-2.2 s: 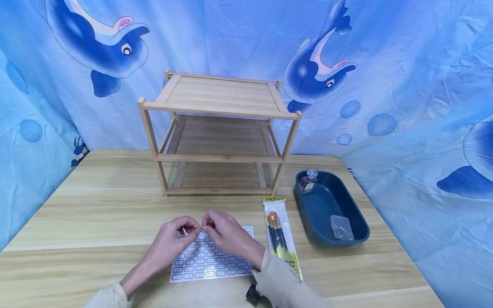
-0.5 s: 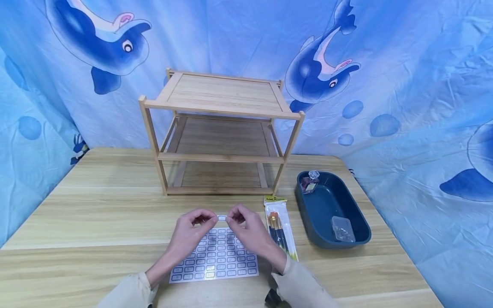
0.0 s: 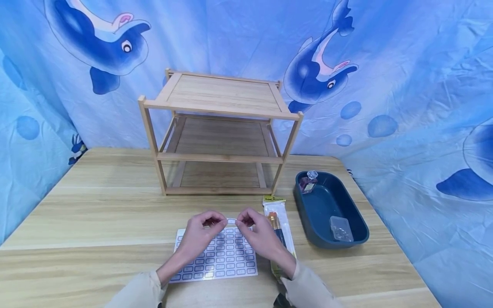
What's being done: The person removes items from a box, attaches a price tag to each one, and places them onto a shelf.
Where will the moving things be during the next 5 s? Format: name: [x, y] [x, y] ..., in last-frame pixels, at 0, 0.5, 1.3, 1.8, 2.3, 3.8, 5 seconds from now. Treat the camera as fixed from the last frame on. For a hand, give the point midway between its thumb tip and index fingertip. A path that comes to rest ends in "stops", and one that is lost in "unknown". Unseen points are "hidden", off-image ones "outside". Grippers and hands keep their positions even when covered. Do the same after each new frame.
small white price label: [232, 221] [240, 224] [254, 228] [261, 230] [268, 231] [277, 237] [279, 238]
left hand: [221, 225] [230, 228] [244, 231] [252, 233] [259, 235] [269, 242] [269, 243]
right hand: [232, 225] [241, 228] [255, 233] [262, 235] [269, 236] [280, 241] [281, 242]

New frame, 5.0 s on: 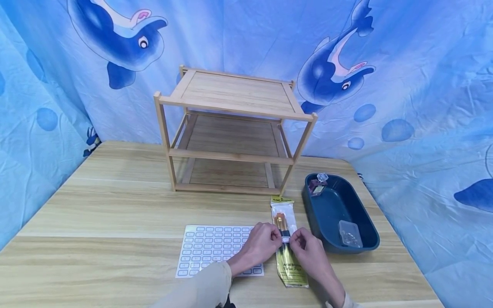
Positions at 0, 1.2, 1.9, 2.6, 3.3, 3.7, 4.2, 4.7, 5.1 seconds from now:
left hand: [276, 244] [276, 245] [273, 235] [272, 233] [270, 232] [273, 233] [276, 228] [275, 226] [273, 224]

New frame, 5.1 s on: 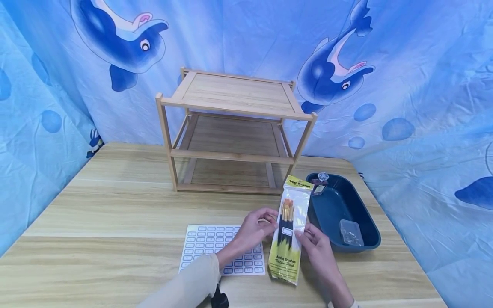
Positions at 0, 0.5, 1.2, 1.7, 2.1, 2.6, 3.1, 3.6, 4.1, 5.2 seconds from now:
small white price label: [287, 232] [288, 228] [289, 224] [290, 222] [290, 222] [288, 222] [288, 224] [288, 223] [286, 219] [285, 199]
yellow and clear pack of artist brushes: [290, 230] [291, 226] [292, 221] [293, 219] [293, 219] [292, 220] [292, 221] [292, 220] [290, 217] [289, 197]
left hand: [274, 223] [273, 220] [216, 189] [177, 169] [161, 160] [157, 150] [160, 147] stops
right hand: [292, 234] [293, 230] [294, 224] [294, 224] [295, 224] [293, 223] [293, 223] [293, 223] [292, 219] [290, 199]

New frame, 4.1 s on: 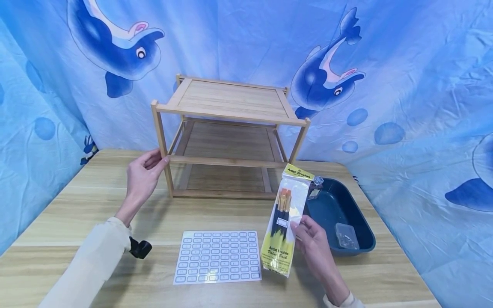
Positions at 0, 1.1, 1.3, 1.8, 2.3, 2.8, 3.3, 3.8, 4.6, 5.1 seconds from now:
small white price label: [282, 222] [280, 203] [280, 198] [275, 188] [270, 175] [268, 161] [267, 152] [268, 139] [265, 120] [263, 106]
yellow and clear pack of artist brushes: [286, 220] [284, 200] [284, 196] [279, 184] [274, 172] [272, 158] [271, 149] [271, 136] [269, 118] [267, 106]
right hand: [287, 222] [285, 202] [284, 199] [280, 187] [276, 175] [275, 162] [273, 153] [275, 140] [273, 122] [271, 109]

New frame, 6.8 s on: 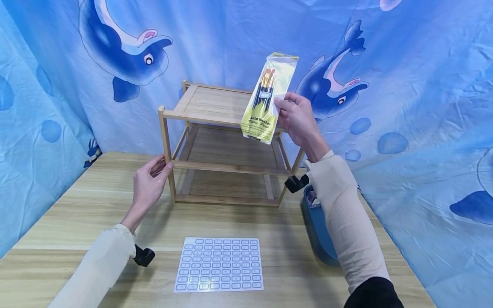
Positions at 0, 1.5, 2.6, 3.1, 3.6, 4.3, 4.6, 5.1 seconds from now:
small white price label: [265, 95] [254, 92] [247, 104] stops
yellow and clear pack of artist brushes: [269, 97] [257, 95] [250, 105] stops
right hand: [272, 97] [258, 93] [253, 99] [252, 100] [253, 104] [257, 100] [263, 101] [281, 99]

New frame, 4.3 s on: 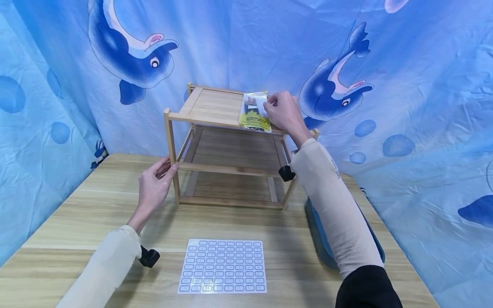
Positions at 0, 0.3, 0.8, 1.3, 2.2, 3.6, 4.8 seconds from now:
left hand: [167, 160] [167, 160] [167, 160] [167, 160] [167, 160] [224, 206] [281, 235]
right hand: [261, 103] [267, 103] [285, 102] [292, 123] [309, 171] [331, 188] [332, 190]

